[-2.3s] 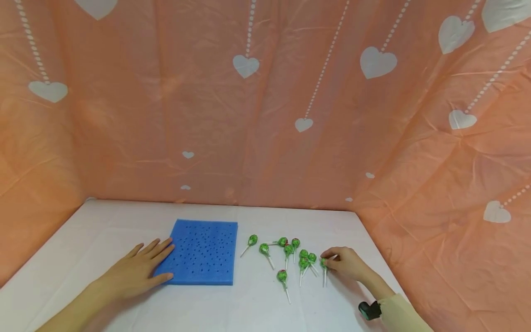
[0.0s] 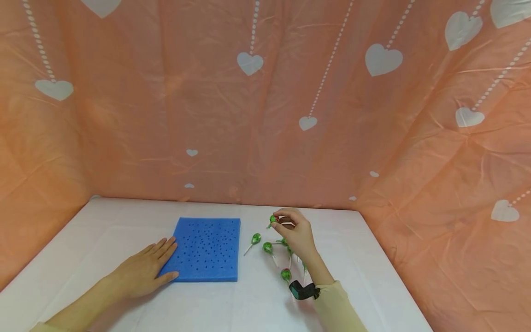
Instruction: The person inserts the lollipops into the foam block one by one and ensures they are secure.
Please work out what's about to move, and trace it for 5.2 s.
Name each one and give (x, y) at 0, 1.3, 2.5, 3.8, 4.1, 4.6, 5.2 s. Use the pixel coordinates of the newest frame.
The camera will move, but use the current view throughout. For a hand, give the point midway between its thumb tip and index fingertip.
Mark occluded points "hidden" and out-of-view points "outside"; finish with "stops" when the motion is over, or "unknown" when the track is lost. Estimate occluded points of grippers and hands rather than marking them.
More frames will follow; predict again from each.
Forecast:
green-wrapped lollipop: (273, 220) (227, 219) (208, 225) (201, 229) stops
right hand: (270, 220) (225, 217) (203, 223) (195, 230) (195, 229) (201, 226) (241, 228)

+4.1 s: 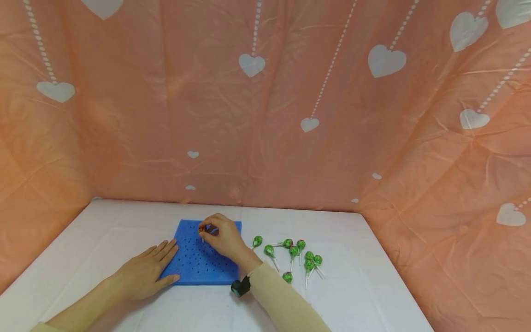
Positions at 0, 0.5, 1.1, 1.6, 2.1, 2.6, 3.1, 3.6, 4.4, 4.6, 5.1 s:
green-wrapped lollipop: (288, 278) (288, 278) (288, 278) (288, 278) (288, 278) (287, 279) (286, 280) (284, 261) (263, 239) (256, 237) (240, 229)
right hand: (196, 231) (202, 229) (243, 231) (278, 250) (283, 275) (281, 277) (281, 277) (279, 257) (257, 241) (251, 238) (235, 228)

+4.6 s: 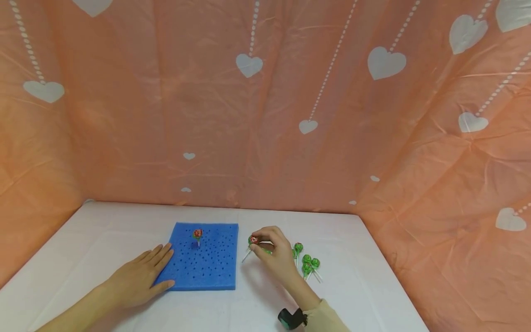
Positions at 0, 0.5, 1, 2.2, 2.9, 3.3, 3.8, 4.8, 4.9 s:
green-wrapped lollipop: (253, 242) (236, 233) (222, 230) (211, 233) (208, 235) stops
right hand: (247, 242) (232, 232) (216, 229) (205, 233) (203, 234) (203, 235) (210, 233) (257, 235) (261, 237)

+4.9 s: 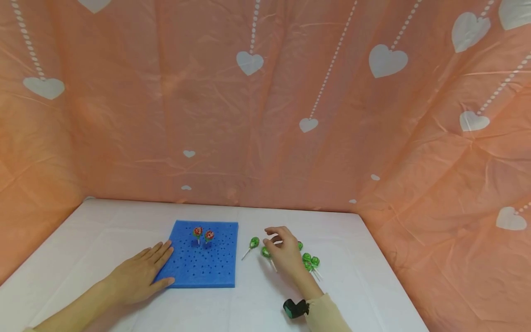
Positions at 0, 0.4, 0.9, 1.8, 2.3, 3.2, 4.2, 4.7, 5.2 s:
green-wrapped lollipop: (265, 253) (265, 253) (266, 252) (266, 250) (263, 241) (245, 237) (224, 235) (220, 234) (218, 235)
right hand: (261, 236) (263, 245) (261, 249) (261, 248) (258, 239) (240, 238) (219, 234) (215, 233) (214, 234)

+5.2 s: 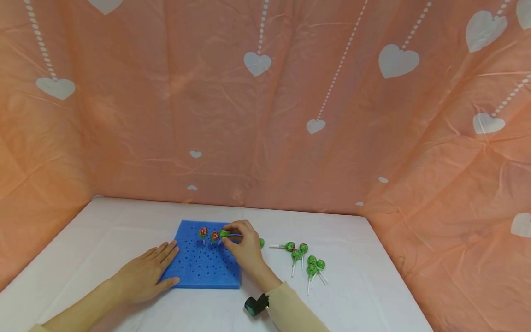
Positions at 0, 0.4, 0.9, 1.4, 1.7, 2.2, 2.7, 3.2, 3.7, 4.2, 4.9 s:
green-wrapped lollipop: (261, 243) (261, 243) (261, 243) (261, 243) (261, 243) (261, 243) (261, 243) (261, 243) (258, 245) (259, 243) (254, 232)
right hand: (219, 234) (217, 235) (215, 235) (215, 235) (217, 234) (237, 230) (258, 231) (257, 238) (256, 240) (256, 239) (251, 230)

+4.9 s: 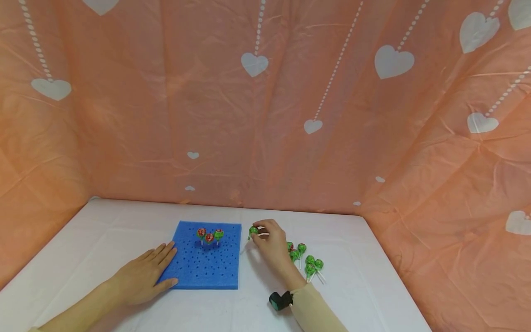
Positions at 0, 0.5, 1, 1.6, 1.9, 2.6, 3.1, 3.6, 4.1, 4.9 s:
green-wrapped lollipop: (252, 232) (241, 232) (234, 232) (230, 233) stops
right hand: (249, 231) (236, 231) (228, 231) (226, 230) (225, 233) (222, 236) (224, 233) (243, 229) (273, 233) (290, 249)

